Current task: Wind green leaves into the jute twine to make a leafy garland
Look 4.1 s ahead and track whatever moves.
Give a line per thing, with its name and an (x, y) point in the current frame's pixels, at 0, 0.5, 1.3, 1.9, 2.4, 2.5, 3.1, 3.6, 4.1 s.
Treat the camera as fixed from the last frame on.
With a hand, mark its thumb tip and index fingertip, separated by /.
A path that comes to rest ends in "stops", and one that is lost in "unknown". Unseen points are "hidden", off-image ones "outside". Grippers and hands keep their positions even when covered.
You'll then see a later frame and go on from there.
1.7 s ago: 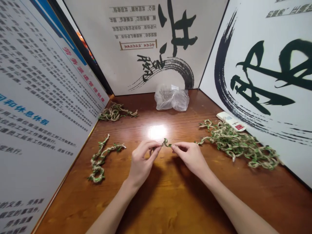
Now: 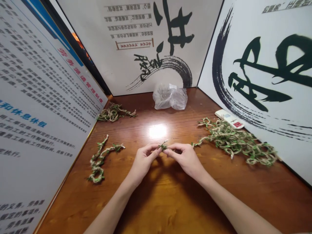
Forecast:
left hand: (163, 149)/(166, 149) (163, 149)/(165, 156) (161, 149)/(163, 149) (160, 145)/(158, 146) (154, 141)/(152, 144) (154, 141)/(151, 144) (152, 144)/(146, 133) (155, 145)/(159, 147) (163, 150)/(165, 152)
right hand: (164, 150)/(161, 150) (164, 149)/(162, 157) (164, 149)/(162, 148) (167, 145)/(163, 147) (166, 146)/(166, 149) (165, 148)/(167, 152) (169, 145)/(166, 146) (169, 148)/(163, 143) (169, 144)/(170, 147)

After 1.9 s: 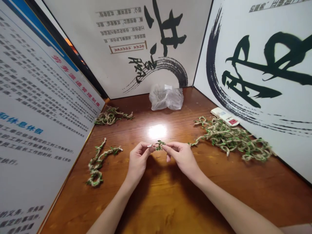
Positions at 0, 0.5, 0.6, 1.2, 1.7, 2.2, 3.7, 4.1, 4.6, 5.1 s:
left hand: (155, 146)/(154, 148) (150, 142)/(148, 145) (149, 142)/(147, 146) (148, 146)/(142, 135) (151, 147)/(155, 148) (158, 151)/(161, 153) (154, 150)/(154, 147) (160, 152)/(156, 147) (159, 152)/(158, 150) (158, 150)/(158, 146)
right hand: (162, 146)/(159, 148) (162, 148)/(162, 150) (161, 149)/(164, 153) (164, 146)/(162, 147) (164, 149)/(159, 144) (164, 145)/(166, 148) (160, 151)/(160, 153) (161, 150)/(161, 153) (163, 149)/(160, 150) (163, 146)/(161, 150)

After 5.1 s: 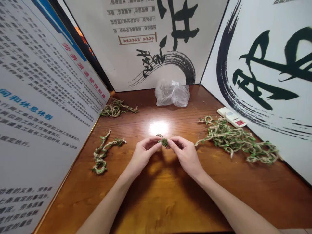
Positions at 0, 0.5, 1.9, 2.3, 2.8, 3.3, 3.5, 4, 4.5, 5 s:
left hand: (163, 144)/(162, 141) (164, 147)/(161, 144) (164, 148)/(164, 151) (164, 146)/(162, 146) (164, 147)/(163, 146) (167, 148)/(164, 147) (165, 148)/(163, 148) (166, 148)/(164, 147) (168, 152)/(166, 149) (158, 138)/(152, 140)

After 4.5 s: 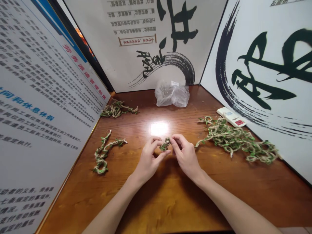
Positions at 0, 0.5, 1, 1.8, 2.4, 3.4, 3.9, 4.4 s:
long jute twine with green leaves: (165, 144) (163, 139) (160, 139) (163, 145) (166, 137) (165, 142) stops
left hand: (169, 151)/(166, 149) (158, 138)/(153, 140) (150, 133)/(146, 136) (159, 145)/(157, 130) (157, 139)/(156, 146) (165, 147)/(161, 146) (165, 147)/(162, 146) (164, 148)/(163, 142)
right hand: (171, 139)/(170, 141) (170, 138)/(169, 141) (169, 140)/(164, 141) (168, 144)/(166, 143) (175, 138)/(174, 137) (167, 143)/(163, 147) (166, 143)/(163, 143) (165, 143)/(164, 147)

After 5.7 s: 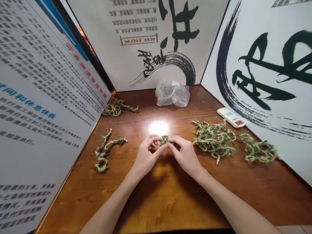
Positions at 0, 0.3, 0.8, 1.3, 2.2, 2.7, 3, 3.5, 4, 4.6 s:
left hand: (165, 145)/(165, 143) (166, 148)/(166, 150) (162, 142)/(152, 146) (154, 136)/(143, 140) (156, 141)/(158, 142) (166, 146)/(170, 144) (165, 147)/(165, 146) (164, 146)/(161, 145) (165, 145)/(166, 141) (164, 144)/(162, 144)
right hand: (167, 143)/(164, 145) (170, 141)/(168, 143) (168, 140)/(166, 142) (172, 140)/(168, 139) (171, 142)/(168, 139) (170, 141)/(168, 143) (167, 144)/(164, 147) (167, 143)/(164, 145) (165, 145)/(165, 147) (166, 144)/(161, 143)

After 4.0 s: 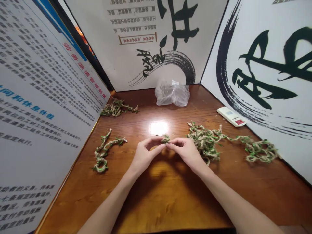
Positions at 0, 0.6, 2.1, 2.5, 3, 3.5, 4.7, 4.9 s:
left hand: (165, 145)/(165, 141) (163, 144)/(161, 143) (164, 145)/(163, 146) (164, 144)/(163, 142) (161, 144)/(163, 143) (166, 148)/(165, 147) (145, 131)/(144, 133) (140, 129)/(138, 132)

